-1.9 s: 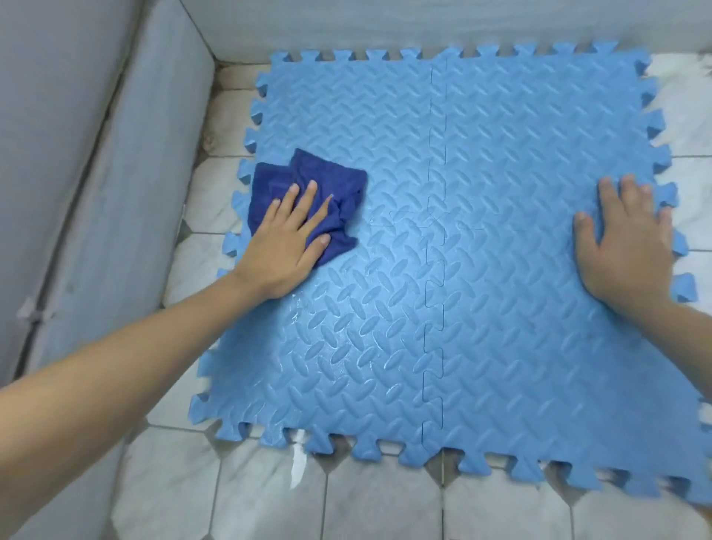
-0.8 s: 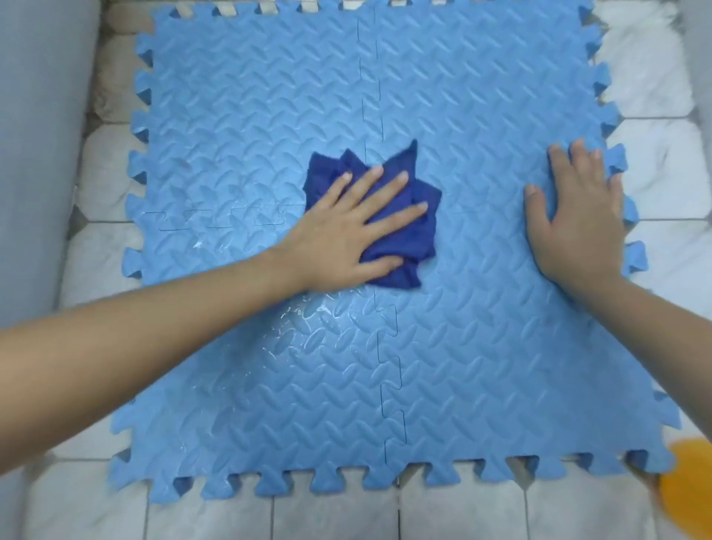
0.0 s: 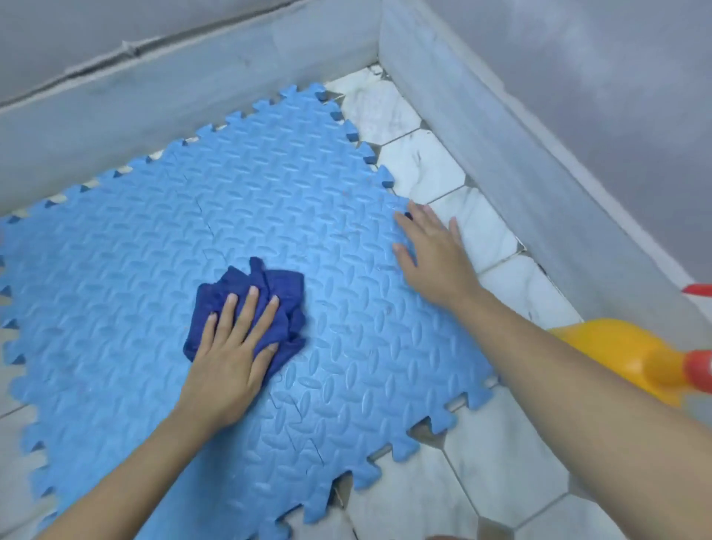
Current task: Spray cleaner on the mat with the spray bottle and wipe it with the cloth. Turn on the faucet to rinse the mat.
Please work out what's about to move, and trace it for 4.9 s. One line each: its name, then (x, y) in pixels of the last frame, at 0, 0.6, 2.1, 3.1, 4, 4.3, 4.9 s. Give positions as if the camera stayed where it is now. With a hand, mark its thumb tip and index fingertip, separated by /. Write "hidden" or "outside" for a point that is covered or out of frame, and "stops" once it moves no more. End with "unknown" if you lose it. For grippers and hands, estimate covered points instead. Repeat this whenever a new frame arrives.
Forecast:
blue foam puzzle mat: (228, 284) (228, 284) (228, 284) (228, 284) (228, 284) (229, 287) (190, 247)
dark blue cloth: (247, 317) (364, 270) (352, 279) (557, 476) (557, 476) hidden hidden
left hand: (271, 344)/(271, 302) (380, 290)/(391, 253) (385, 320)/(391, 286) (558, 468)/(542, 397) (15, 281)/outside (69, 355)/outside outside
right hand: (398, 246)/(398, 212) (461, 279)/(450, 246) (447, 341)/(463, 295) (687, 504)/outside (291, 234)/(325, 176) (337, 209)/(403, 165) (343, 44)/(377, 78)

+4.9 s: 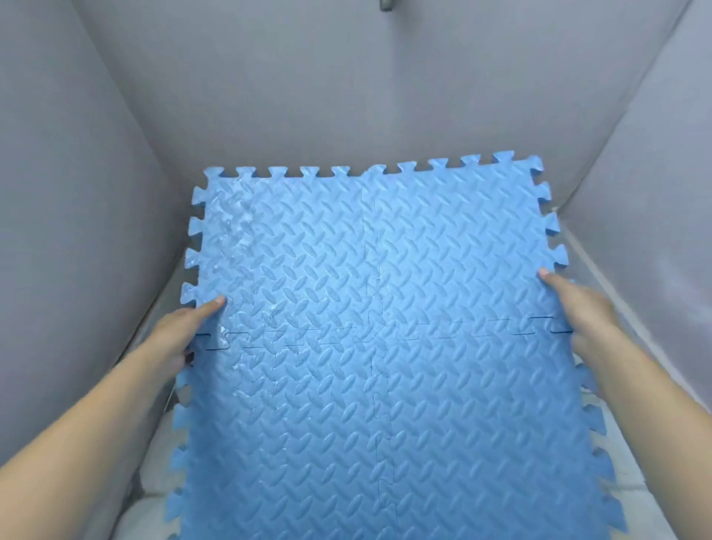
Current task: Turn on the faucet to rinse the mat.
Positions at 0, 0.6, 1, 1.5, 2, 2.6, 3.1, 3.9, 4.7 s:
blue foam puzzle mat: (378, 340) (374, 213) (379, 210) (382, 207) (376, 212) (378, 213) (436, 241) (321, 246) (373, 252)
left hand: (227, 294)/(215, 308) (226, 178)/(212, 183) (232, 178)/(206, 177) (223, 179)/(196, 177) (228, 182)/(201, 181) (236, 186)/(210, 186) (302, 210)/(278, 204) (153, 197)/(135, 188) (223, 195)/(195, 191)
right hand: (534, 265)/(545, 284) (559, 147)/(566, 157) (529, 6)/outside outside outside outside (528, 201)/(570, 199) (423, 119)/(446, 80) (273, 275)/(266, 230)

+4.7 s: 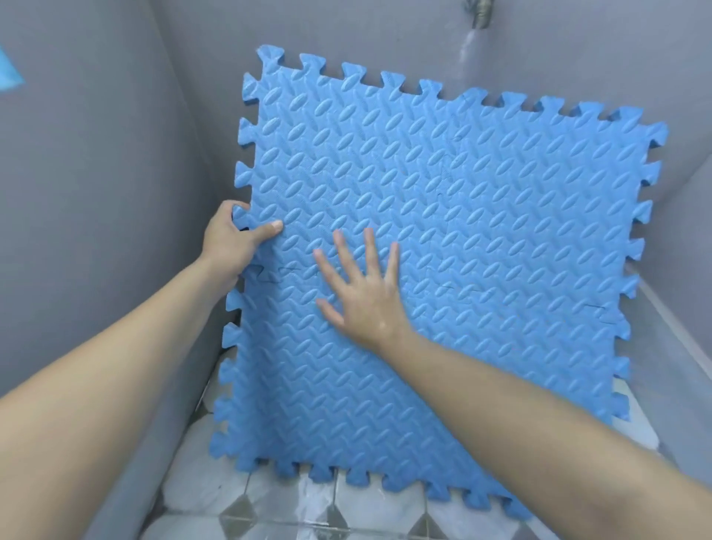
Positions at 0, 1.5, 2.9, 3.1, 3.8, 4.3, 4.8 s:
blue foam puzzle mat: (434, 289) (439, 313) (430, 314) (425, 320) (427, 288) (434, 330) (455, 291)
left hand: (284, 218)/(255, 210) (292, 242)/(277, 233) (292, 242)/(268, 237) (287, 241)/(263, 235) (279, 223)/(239, 209) (266, 284)/(253, 265) (278, 244)/(253, 214)
right hand: (321, 301)/(319, 254) (326, 249)/(304, 215) (534, 61)/outside (599, 161)/(676, 117) (616, 251)/(642, 263) (624, 293)/(658, 301) outside

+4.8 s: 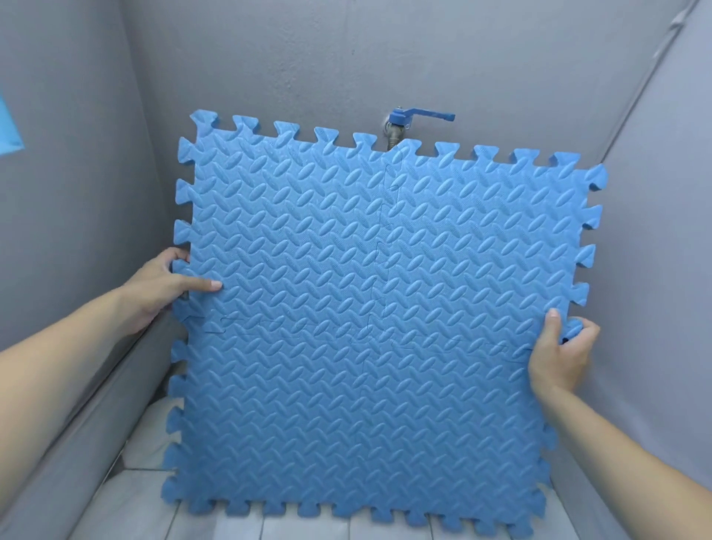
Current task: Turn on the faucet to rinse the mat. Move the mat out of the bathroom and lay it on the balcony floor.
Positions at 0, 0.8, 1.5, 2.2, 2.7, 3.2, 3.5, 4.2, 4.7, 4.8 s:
blue foam puzzle mat: (373, 337) (365, 325) (386, 79) hidden hidden hidden hidden hidden hidden hidden
left hand: (227, 293)/(207, 267) (229, 289)/(188, 236) outside unknown
right hand: (558, 315)/(566, 327) (514, 309)/(552, 296) (601, 66)/(634, 43) unknown

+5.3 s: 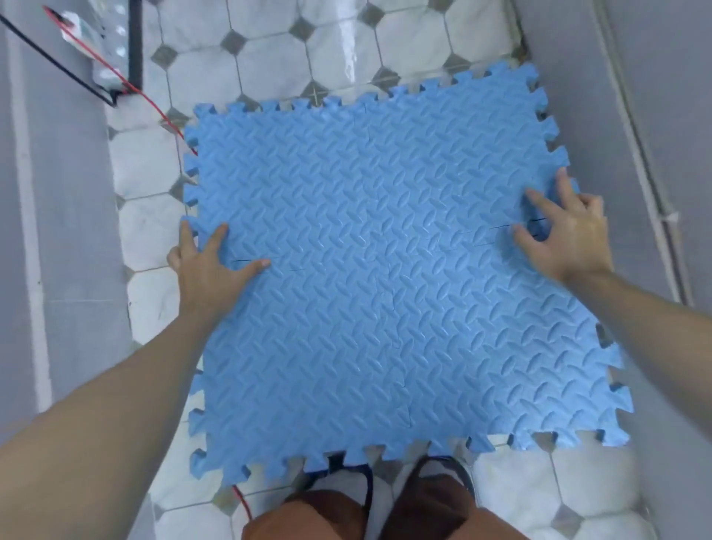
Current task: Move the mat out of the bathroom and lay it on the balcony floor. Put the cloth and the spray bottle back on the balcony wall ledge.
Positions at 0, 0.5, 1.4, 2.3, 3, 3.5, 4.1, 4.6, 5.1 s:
blue foam puzzle mat: (389, 251) (374, 245) (556, 383) (556, 383) (556, 383) (556, 383) (556, 383) hidden hidden
left hand: (267, 258)/(223, 223) (276, 254)/(232, 218) (680, 256)/(641, 66) unknown
right hand: (515, 225)/(531, 193) (473, 238)/(498, 193) outside unknown

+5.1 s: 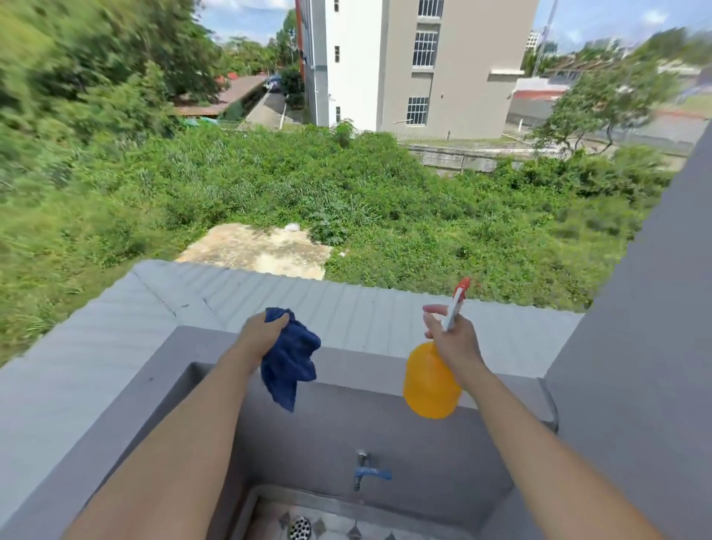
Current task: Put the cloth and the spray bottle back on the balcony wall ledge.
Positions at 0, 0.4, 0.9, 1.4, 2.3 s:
dark blue cloth: (289, 356) (341, 312) (340, 374) (326, 375) (329, 368)
yellow spray bottle: (435, 373) (420, 350) (418, 355) (416, 358) (416, 361)
left hand: (287, 316)/(291, 323) (340, 290)/(343, 294) (324, 371)/(318, 373) (340, 375)/(340, 370) (340, 353)/(335, 333)
right hand: (427, 314)/(423, 311) (417, 313)/(420, 304) (419, 322)/(423, 312) (417, 324)/(422, 314) (405, 332)/(433, 322)

